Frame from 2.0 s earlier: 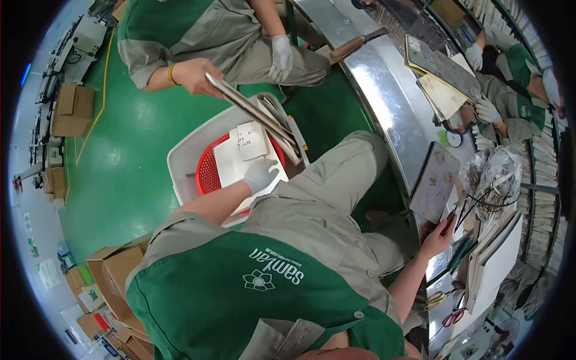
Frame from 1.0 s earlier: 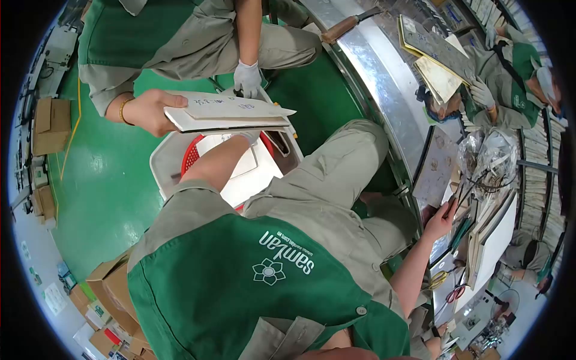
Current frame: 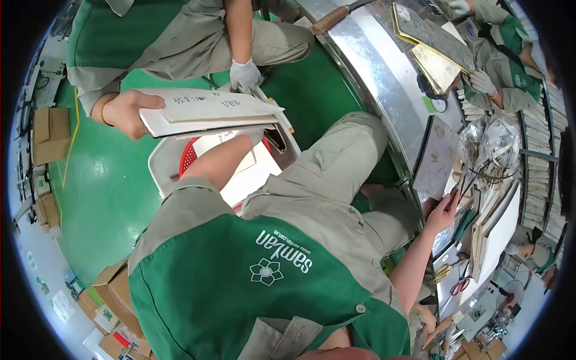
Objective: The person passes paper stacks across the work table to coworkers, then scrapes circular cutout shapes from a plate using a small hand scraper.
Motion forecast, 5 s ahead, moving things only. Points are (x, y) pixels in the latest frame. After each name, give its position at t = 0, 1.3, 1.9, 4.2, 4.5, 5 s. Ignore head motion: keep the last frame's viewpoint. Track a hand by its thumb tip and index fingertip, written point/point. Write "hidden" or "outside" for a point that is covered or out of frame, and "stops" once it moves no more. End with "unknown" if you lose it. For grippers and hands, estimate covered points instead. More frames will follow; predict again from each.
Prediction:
small wooden-handled scraper: hidden (451, 198) (450, 198) (451, 183) (451, 185) (449, 190)
left hand: (269, 110)/(265, 103) (278, 139)/(278, 130) (267, 137)/(271, 126) (257, 118)/(257, 118) (351, 181)/(358, 178) (245, 138)/(238, 142)

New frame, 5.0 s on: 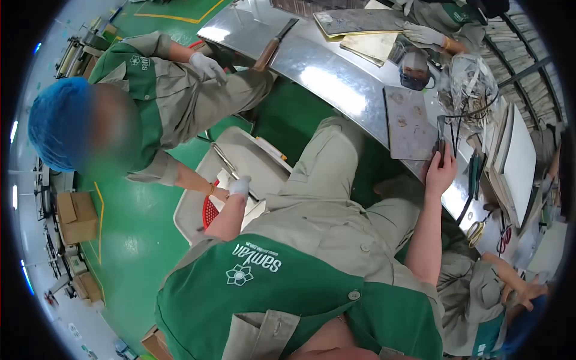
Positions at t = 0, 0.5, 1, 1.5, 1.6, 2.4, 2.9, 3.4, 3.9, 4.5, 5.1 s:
small wooden-handled scraper: (441, 148) (437, 148) (437, 151) (437, 151) (437, 151) (437, 151) (437, 151) (437, 151) (437, 151) (436, 146) (416, 154)
large white paper folder: (231, 171) (194, 176) (466, 40) (549, 222) (556, 225) (545, 226) (532, 214) (531, 215) (530, 209) (530, 209) hidden
left hand: (249, 177)/(246, 183) (177, 219)/(172, 206) (519, 201)/(446, 101) (529, 228)/(527, 208) (467, 228)/(486, 188) (356, 170)/(368, 122) (353, 147)/(355, 119) (354, 145)/(361, 117) (373, 171)/(382, 125) (400, 141)/(386, 94) (399, 148)/(403, 100)
right hand: (438, 152)/(447, 142) (444, 162)/(457, 154) (446, 244)/(467, 194) (528, 252)/(531, 232) (537, 247)/(539, 233) (543, 219)/(542, 216) (528, 213)/(527, 212) (530, 215)/(528, 208) (551, 220)/(548, 227) (435, 158)/(445, 149) (422, 166)/(424, 151)

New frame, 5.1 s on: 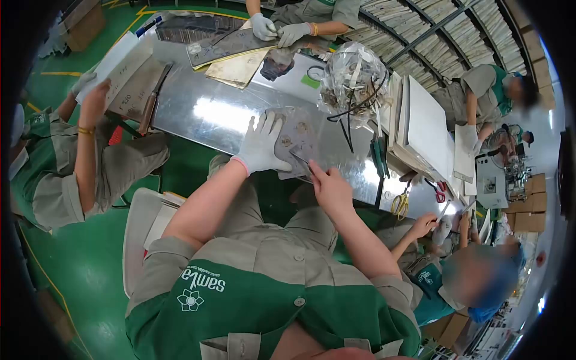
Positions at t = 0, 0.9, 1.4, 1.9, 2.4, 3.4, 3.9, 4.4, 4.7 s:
small wooden-handled scraper: (306, 166) (303, 158) (302, 155) (300, 152) (299, 152) (300, 155) (302, 154) (299, 153) (297, 152)
right hand: (314, 177)/(312, 162) (309, 169)/(307, 155) stops

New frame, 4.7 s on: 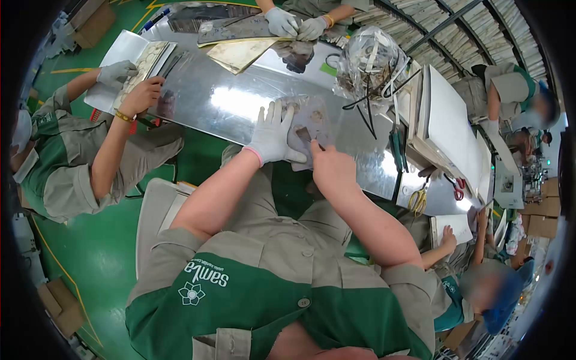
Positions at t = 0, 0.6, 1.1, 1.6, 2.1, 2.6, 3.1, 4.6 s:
small wooden-handled scraper: (311, 142) (310, 147) (312, 142) (312, 140) (310, 139) (310, 139) (328, 150) (367, 150)
right hand: (317, 173)/(318, 144) (316, 171)/(316, 148) (315, 178)/(318, 142) (317, 169)/(319, 142) (318, 165)/(318, 144) (317, 157)/(315, 139) (328, 164)/(330, 146) (364, 160)/(370, 147)

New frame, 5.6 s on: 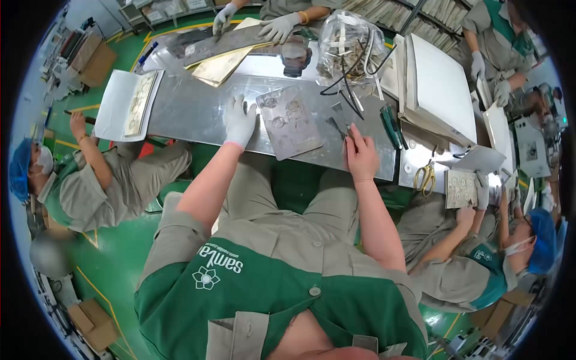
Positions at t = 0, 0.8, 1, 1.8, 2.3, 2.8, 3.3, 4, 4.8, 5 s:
small wooden-handled scraper: (346, 128) (335, 173) (300, 169) (295, 157) (295, 157) (296, 157) (299, 150) (289, 150) (281, 147) (281, 146)
left hand: (255, 105)/(242, 93) (269, 103)/(263, 90) (272, 106)/(263, 91) (271, 108)/(256, 92) stops
right hand: (348, 140)/(351, 127) (335, 185)/(340, 168) (311, 187)/(305, 168) (302, 171)/(298, 156) (306, 177)/(296, 156) (308, 178)/(298, 156) (308, 168)/(301, 149) (299, 167)/(293, 149) (290, 179)/(286, 149) (289, 179)/(286, 149)

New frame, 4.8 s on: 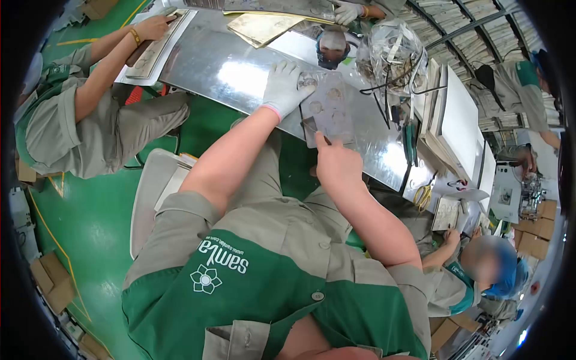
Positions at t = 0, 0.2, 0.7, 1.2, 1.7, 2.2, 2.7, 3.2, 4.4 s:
small wooden-handled scraper: (319, 134) (319, 134) (322, 132) (323, 134) (321, 134) (342, 125) (377, 132) (381, 128) (372, 142)
gray plate with circular shapes: (325, 108) (326, 108) (326, 109) (327, 108) (328, 107) (325, 108) (337, 121) (335, 122) (342, 107)
left hand: (313, 88)/(300, 69) (314, 90)/(301, 71) (314, 89)/(301, 71) (315, 90)/(302, 71) (314, 89)/(302, 70) (312, 81)/(310, 82) (357, 97)/(352, 98) (364, 104)/(353, 99) (373, 128)/(365, 125)
right hand: (319, 170)/(323, 138) (318, 169)/(324, 138) (322, 164)/(327, 135) (321, 168)/(325, 135) (324, 161)/(324, 135) (341, 142)/(341, 123) (371, 145)/(372, 129) (376, 141)/(382, 128) (366, 148)/(380, 130)

